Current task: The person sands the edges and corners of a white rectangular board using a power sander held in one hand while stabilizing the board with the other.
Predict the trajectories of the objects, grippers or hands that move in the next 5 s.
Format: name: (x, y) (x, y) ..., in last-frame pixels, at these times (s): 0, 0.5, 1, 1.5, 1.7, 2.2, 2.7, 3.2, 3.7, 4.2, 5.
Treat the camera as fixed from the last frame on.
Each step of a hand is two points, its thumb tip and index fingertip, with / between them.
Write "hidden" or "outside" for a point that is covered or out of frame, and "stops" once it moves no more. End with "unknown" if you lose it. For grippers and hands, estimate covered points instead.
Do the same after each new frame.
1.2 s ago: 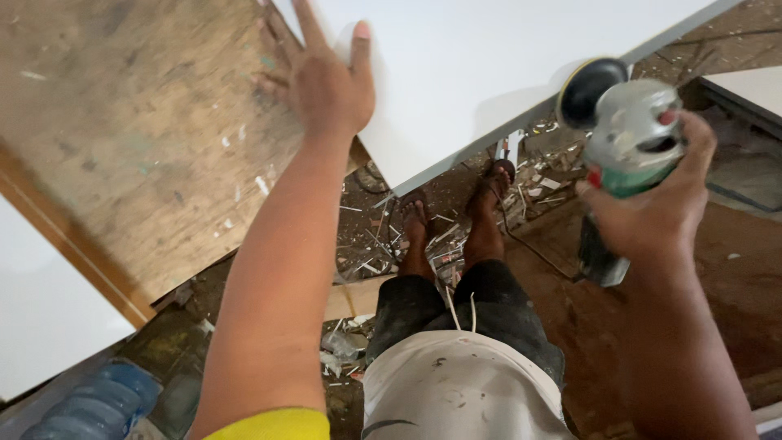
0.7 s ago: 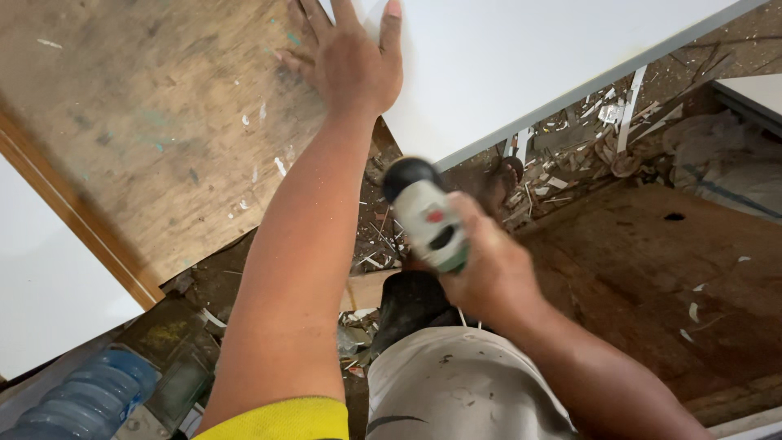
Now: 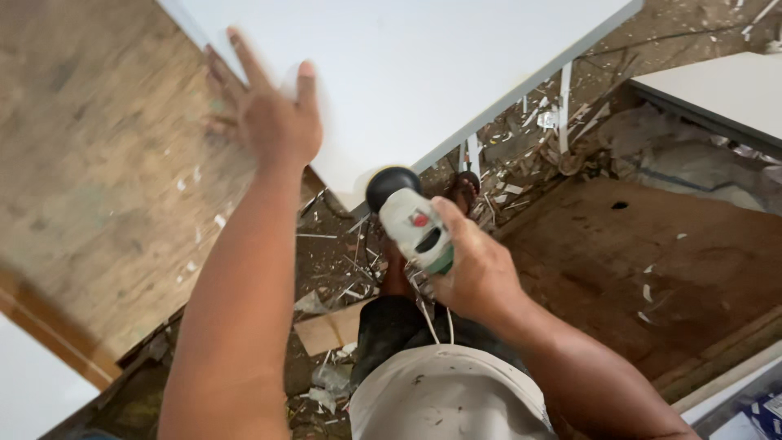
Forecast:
green and silver power sander: (414, 227) (560, 133) (510, 153) (559, 128) (615, 91) (714, 40) (606, 94) (538, 140) (711, 45) (652, 68) (395, 242)
left hand: (303, 59)/(226, 29) (297, 69)/(221, 38) (297, 61)/(223, 35) (313, 62)/(244, 51) (310, 67)/(243, 55) (319, 57)/(249, 43) (304, 70)/(233, 64) (303, 70)/(234, 60) (300, 75)/(230, 67) (293, 77)/(227, 69) (295, 71)/(237, 53)
right hand: (433, 274)/(440, 197) (548, 184)/(590, 108) (516, 201)/(528, 136) (561, 181)/(581, 106) (618, 149)/(646, 70) (677, 80)/(756, 11) (599, 147)/(633, 71) (554, 187)/(561, 109) (673, 101)/(742, 26) (641, 127)/(676, 52) (427, 275)/(412, 211)

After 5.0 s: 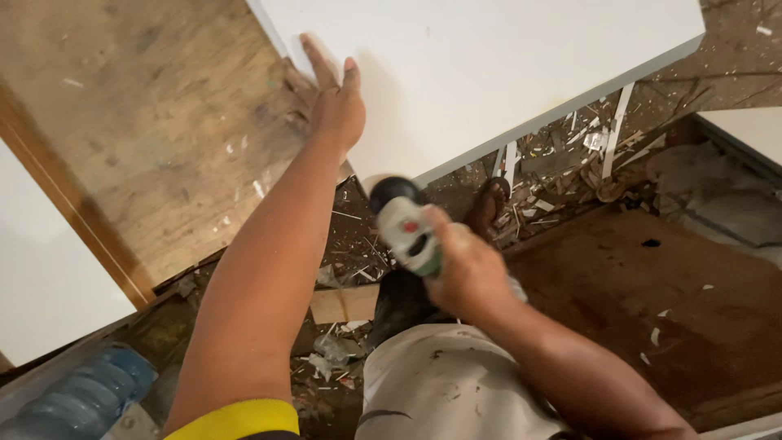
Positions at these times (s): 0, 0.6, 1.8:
green and silver power sander: (408, 233) (504, 261) (750, 182)
left hand: (347, 60)/(298, 35) (403, 139)/(359, 88) (564, 112)/(598, 58)
right hand: (432, 270)/(429, 208) (498, 316)/(519, 250) (724, 208)/(778, 171)

